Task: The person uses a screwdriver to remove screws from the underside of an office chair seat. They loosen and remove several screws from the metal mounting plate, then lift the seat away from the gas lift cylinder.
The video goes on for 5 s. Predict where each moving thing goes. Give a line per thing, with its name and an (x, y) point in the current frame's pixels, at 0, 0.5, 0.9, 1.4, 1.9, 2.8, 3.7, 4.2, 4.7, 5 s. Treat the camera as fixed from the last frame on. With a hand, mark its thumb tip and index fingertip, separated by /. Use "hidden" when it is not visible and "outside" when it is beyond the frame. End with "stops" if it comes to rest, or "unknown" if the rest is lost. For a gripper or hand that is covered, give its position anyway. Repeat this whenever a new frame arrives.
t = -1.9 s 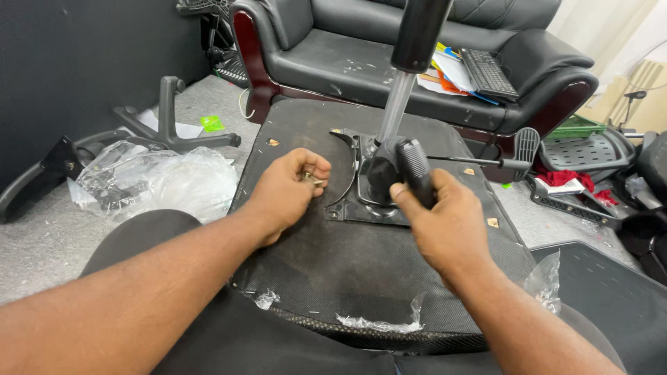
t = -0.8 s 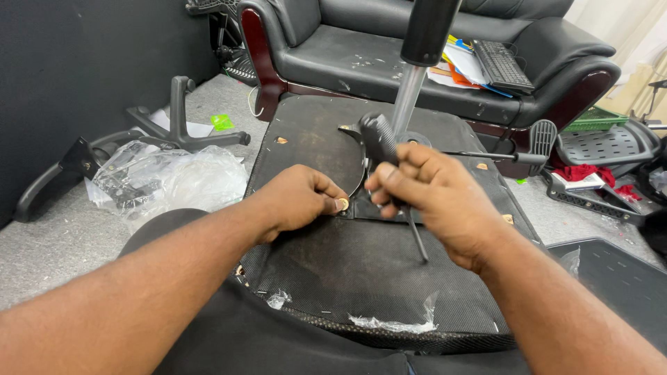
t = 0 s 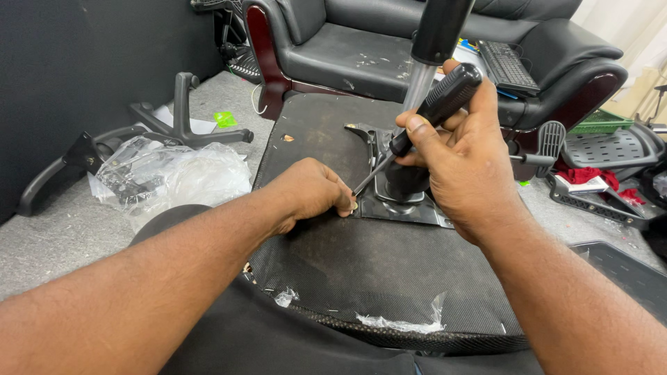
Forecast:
black-handled screwdriver: (415, 129) (411, 132) (406, 127) (388, 120) (387, 117) (377, 117) (379, 118) (379, 118) stops
left hand: (342, 212)/(351, 206) (354, 210)/(350, 201) (356, 210)/(352, 201) (355, 208)/(353, 200) (359, 208)/(356, 198) (364, 200)/(356, 201) (364, 197)/(356, 201) (355, 195)/(359, 194) (360, 196)/(362, 187) (361, 196)/(361, 188)
right hand: (414, 121)/(445, 70) (410, 120)/(441, 69) (397, 115)/(427, 63) (379, 111)/(403, 73) (375, 120)/(393, 96) (365, 132)/(369, 106) (361, 134)/(376, 119) (353, 132)/(367, 82) (354, 125)/(362, 77) (354, 142)/(374, 124)

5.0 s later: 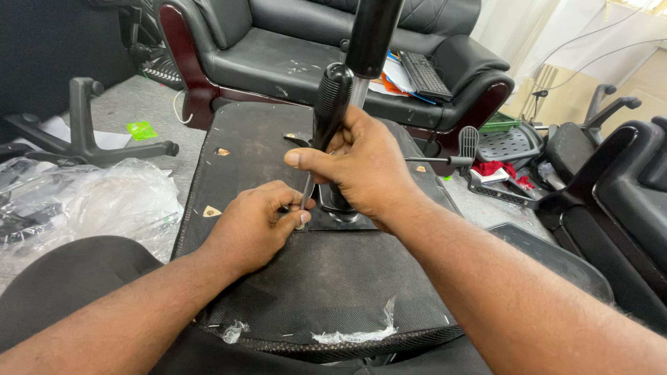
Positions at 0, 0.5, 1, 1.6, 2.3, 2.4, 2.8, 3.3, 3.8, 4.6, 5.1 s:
black-handled screwdriver: (320, 141) (321, 138) (322, 139) (314, 145) (316, 138) (316, 140) (303, 141) (312, 141) (309, 144) (318, 135) (313, 138)
right hand: (298, 162)/(317, 142) (308, 161)/(323, 141) (305, 161)/(322, 141) (309, 155)/(300, 121) (314, 169)/(329, 156) (300, 161)/(307, 130) (293, 171)/(311, 152) (289, 158)/(292, 117) (291, 156)/(290, 119) (305, 150)/(303, 110) (290, 144)/(290, 117)

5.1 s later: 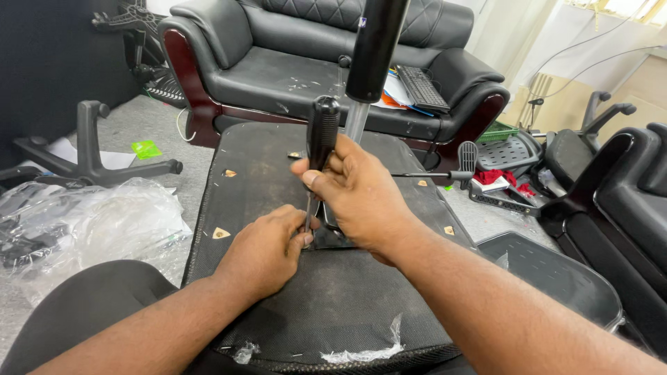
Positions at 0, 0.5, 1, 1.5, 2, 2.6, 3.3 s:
black-handled screwdriver: (317, 164) (315, 170) (327, 176) stops
right hand: (295, 170)/(295, 144) (312, 198)/(327, 180) (305, 191)/(304, 148) (320, 187)/(315, 163) (316, 185)/(324, 176) (311, 192)/(305, 162) (309, 196)/(319, 178)

